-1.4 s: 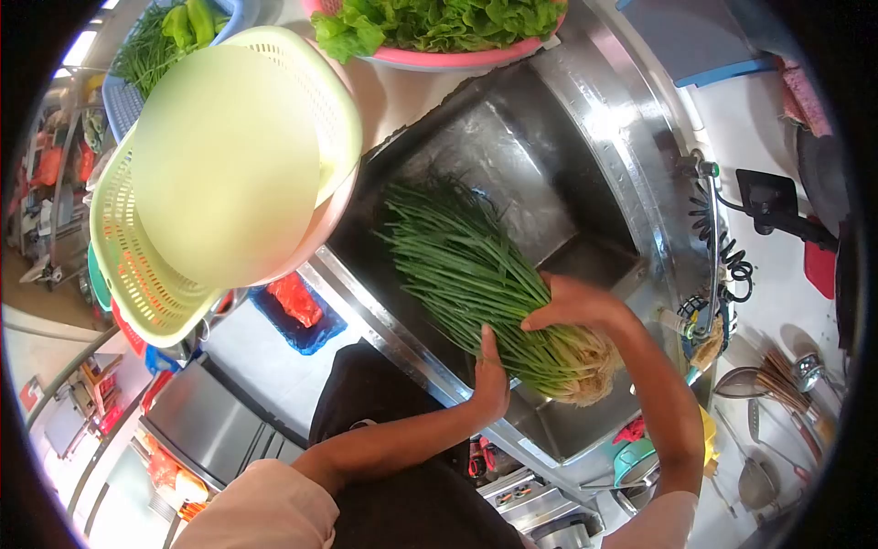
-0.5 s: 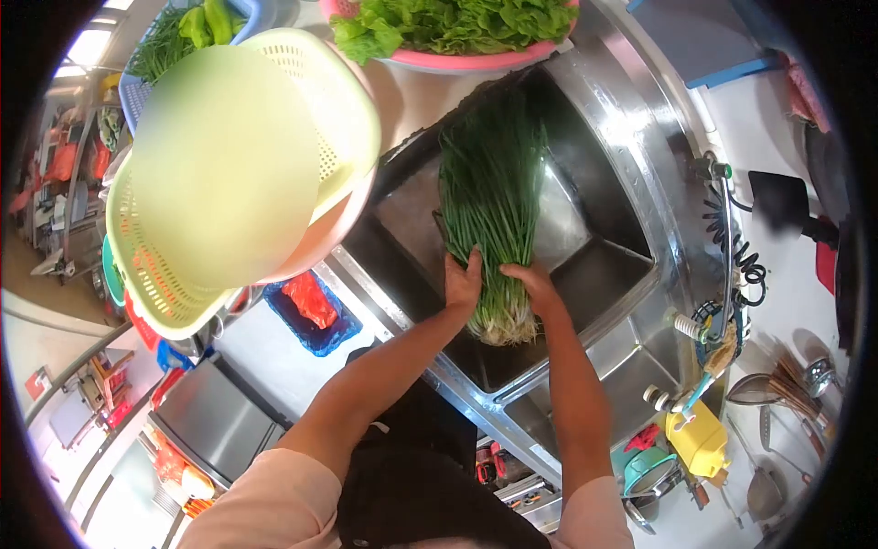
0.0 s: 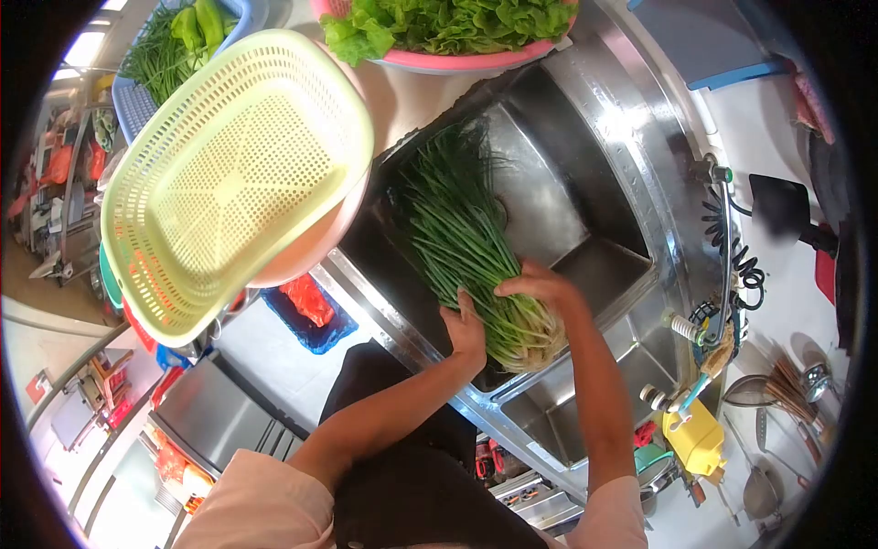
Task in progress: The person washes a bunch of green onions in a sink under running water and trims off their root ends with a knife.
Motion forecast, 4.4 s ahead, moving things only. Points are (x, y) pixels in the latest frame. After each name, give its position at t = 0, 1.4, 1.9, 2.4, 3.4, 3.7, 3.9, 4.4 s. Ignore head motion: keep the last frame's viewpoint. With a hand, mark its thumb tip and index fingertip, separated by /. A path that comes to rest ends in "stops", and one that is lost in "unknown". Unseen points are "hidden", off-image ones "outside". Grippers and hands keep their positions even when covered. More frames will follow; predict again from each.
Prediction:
large bunch of green onions: (473, 254) (500, 218) stops
long swivel faucet with yellow lever: (726, 261) (726, 274) (688, 297) (613, 202) (661, 273) stops
left hand: (459, 289)/(450, 291) (513, 288)/(510, 280) (541, 269)/(542, 258) (508, 276)/(515, 276) (470, 310)/(469, 311) (456, 331)/(449, 314) (450, 340)/(447, 328) (452, 335)/(451, 328)
right hand: (500, 293)/(492, 275) (702, 337)/(720, 328) (641, 347)/(632, 325) (536, 268)/(528, 261) unknown

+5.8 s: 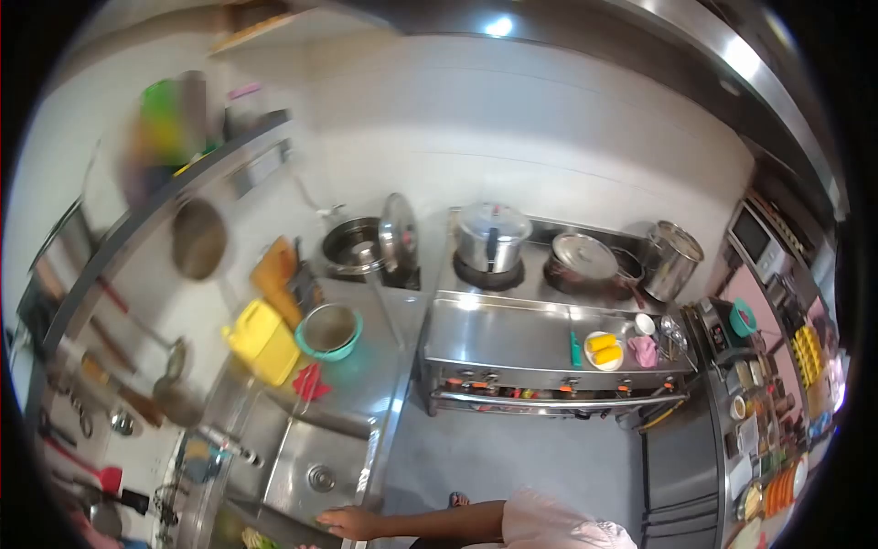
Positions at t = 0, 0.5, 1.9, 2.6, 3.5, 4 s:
left hand: (293, 548)/(306, 544) (307, 504)/(316, 504) unknown
right hand: (331, 530)/(316, 519) (390, 464)/(386, 462) unknown

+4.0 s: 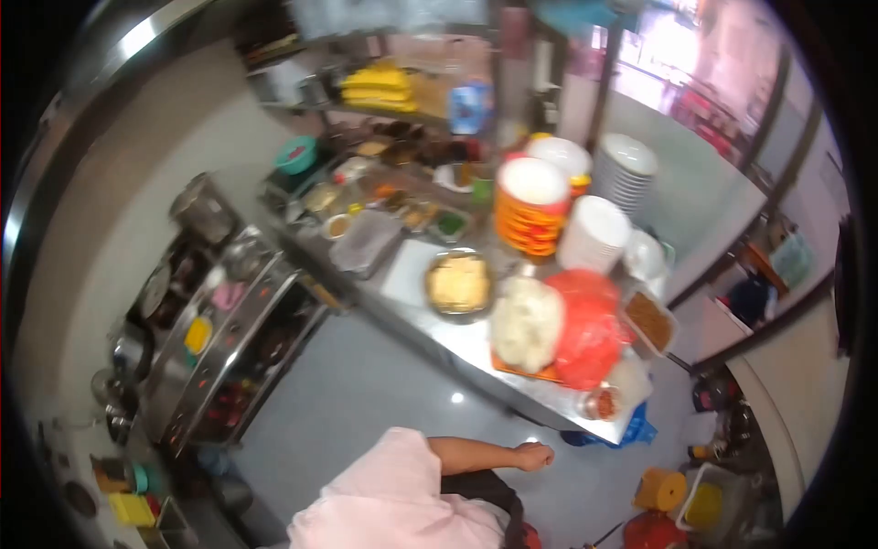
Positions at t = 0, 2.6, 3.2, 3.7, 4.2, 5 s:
sliding glass door: (693, 137) hidden (822, 261) hidden hidden hidden

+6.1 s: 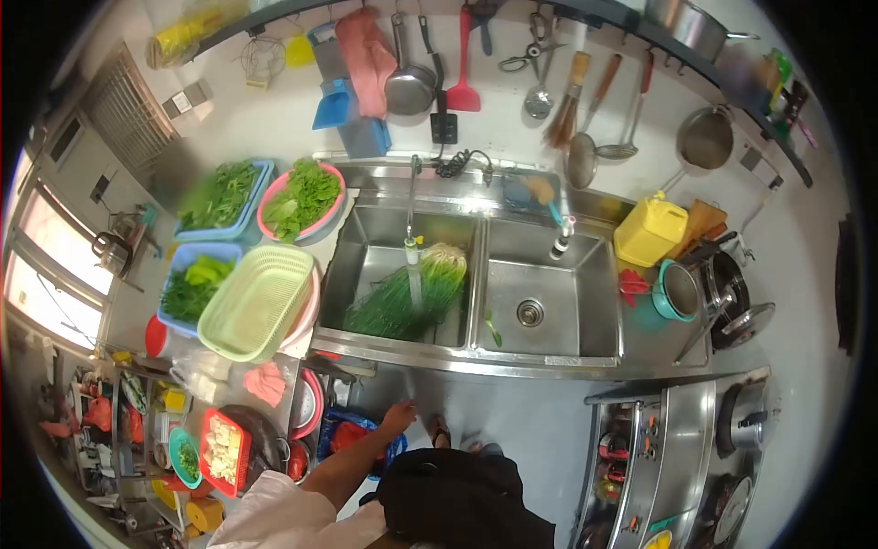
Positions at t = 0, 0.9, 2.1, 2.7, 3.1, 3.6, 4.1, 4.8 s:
long swivel faucet with yellow lever: (412, 206) (389, 200) (377, 198) stops
small knife with yellow handle: hidden (566, 315) (478, 267) (481, 247) stops
left hand: (415, 411)/(416, 408) (377, 236)/(370, 230) (420, 287)/(421, 284) (433, 277)/(427, 270) (429, 259)/(419, 249) (413, 255)/(401, 247) (399, 277)/(391, 263) (376, 280)/(368, 271)
right hand: (557, 493)/(552, 495) (560, 325)/(559, 328) (471, 275)/(477, 279) (473, 249)/(482, 251) stops

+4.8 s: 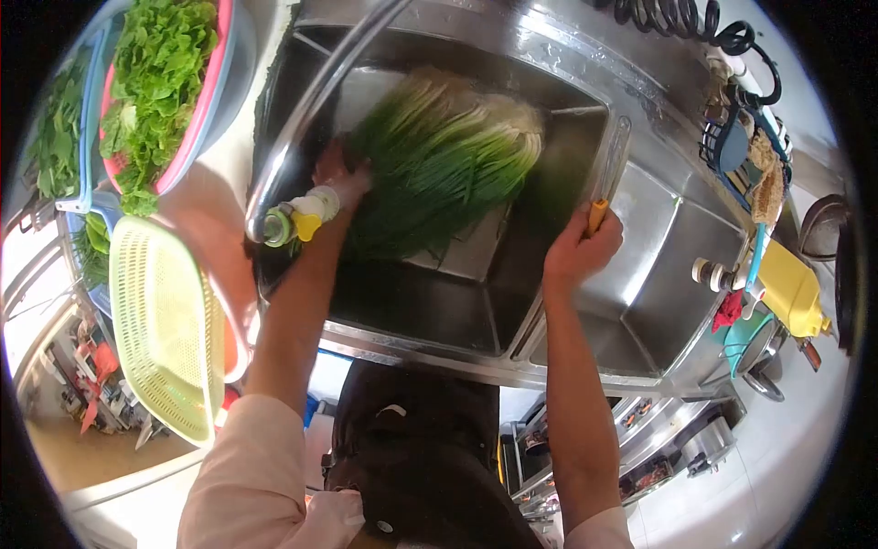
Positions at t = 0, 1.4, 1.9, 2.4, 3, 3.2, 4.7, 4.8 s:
long swivel faucet with yellow lever: (305, 117) (363, 107) (378, 77) stops
small knife with yellow handle: (601, 202) (602, 201) (600, 203) (597, 203) (571, 213) (541, 205) (521, 264) (523, 266)
small handful of green onions: hidden hidden hidden (499, 172) (491, 205) (485, 222) (497, 261) (500, 260)
left hand: (361, 159)/(344, 139) (364, 227)/(341, 205) (534, 169)/(526, 145) (506, 167)/(500, 139) (510, 209)/(495, 179) (503, 204)/(496, 193) (522, 271)/(516, 268) (520, 272)/(514, 268)
right hand: (582, 205)/(600, 208) (584, 207)/(597, 210) (583, 206)/(598, 208) (584, 209)/(597, 212) (564, 227)/(571, 216) (510, 230)/(513, 214) (537, 297)/(535, 295) (536, 302)/(536, 299)

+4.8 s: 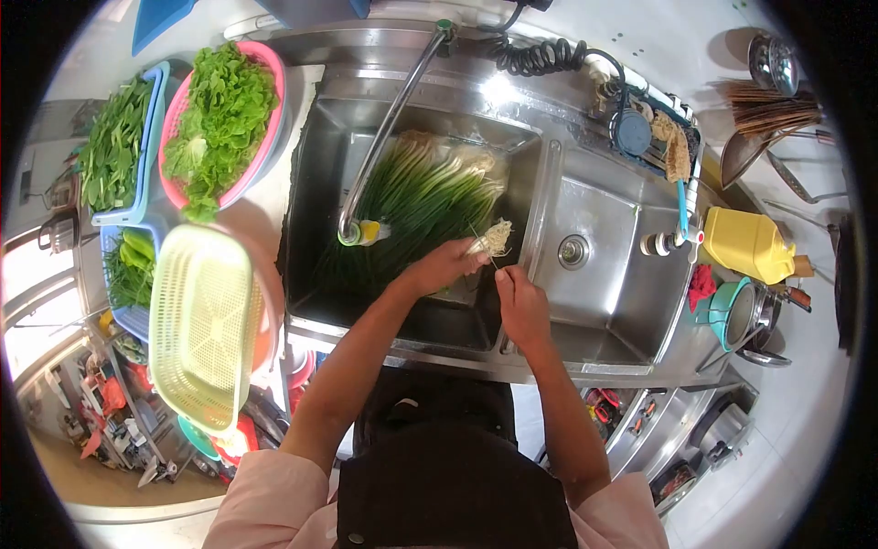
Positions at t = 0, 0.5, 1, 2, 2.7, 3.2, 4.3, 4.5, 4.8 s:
small handful of green onions: (472, 253) (470, 268) (473, 268) (469, 267) (472, 270) (467, 270) (463, 259) stops
left hand: (487, 257)/(484, 260) (487, 278)/(484, 269) (486, 278)/(491, 271) (480, 279)/(482, 274) (485, 282)/(481, 273) (484, 280)/(482, 271) (481, 259)/(482, 272) (484, 261)/(482, 275) (487, 266)/(481, 279)

